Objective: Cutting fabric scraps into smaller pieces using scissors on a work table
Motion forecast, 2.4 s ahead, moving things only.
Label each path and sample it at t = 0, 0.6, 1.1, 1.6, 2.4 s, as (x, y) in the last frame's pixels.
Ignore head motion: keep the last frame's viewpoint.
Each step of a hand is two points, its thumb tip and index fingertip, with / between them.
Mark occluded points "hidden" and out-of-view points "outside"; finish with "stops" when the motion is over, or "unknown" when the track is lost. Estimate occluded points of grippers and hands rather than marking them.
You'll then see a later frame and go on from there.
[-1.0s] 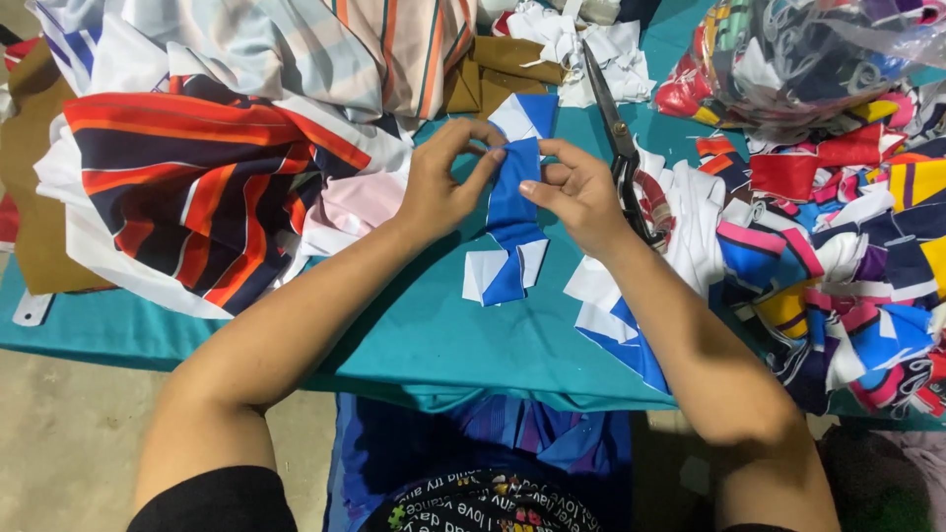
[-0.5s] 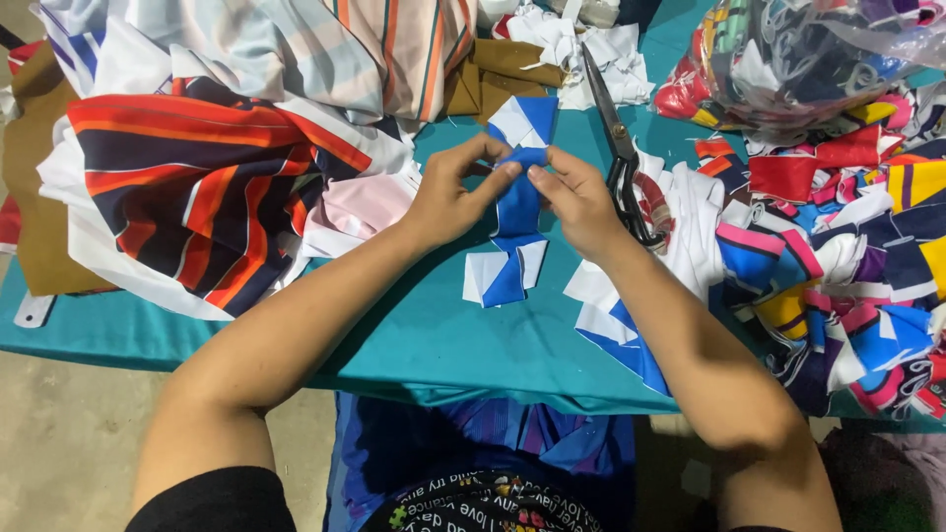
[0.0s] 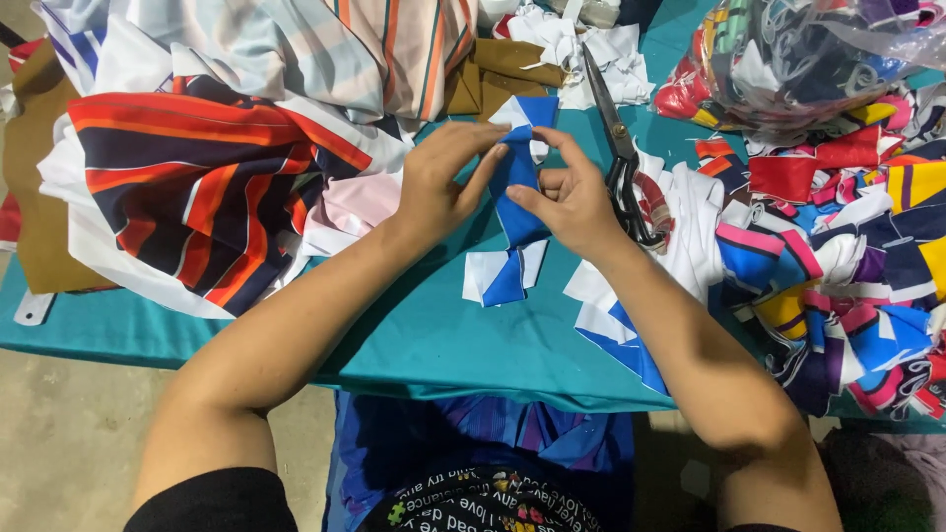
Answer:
blue and white fabric strip: (516, 192) (511, 194) (477, 180) (497, 215) (476, 192)
left hand: (504, 144)/(515, 137) (503, 155)/(513, 145) (430, 91)/(434, 96) (516, 175)/(513, 121) (453, 126)/(462, 116)
right hand: (507, 188)/(522, 130) (500, 199)/(504, 178) (511, 226)/(503, 234) (523, 180)/(510, 171) (522, 190)/(528, 167)

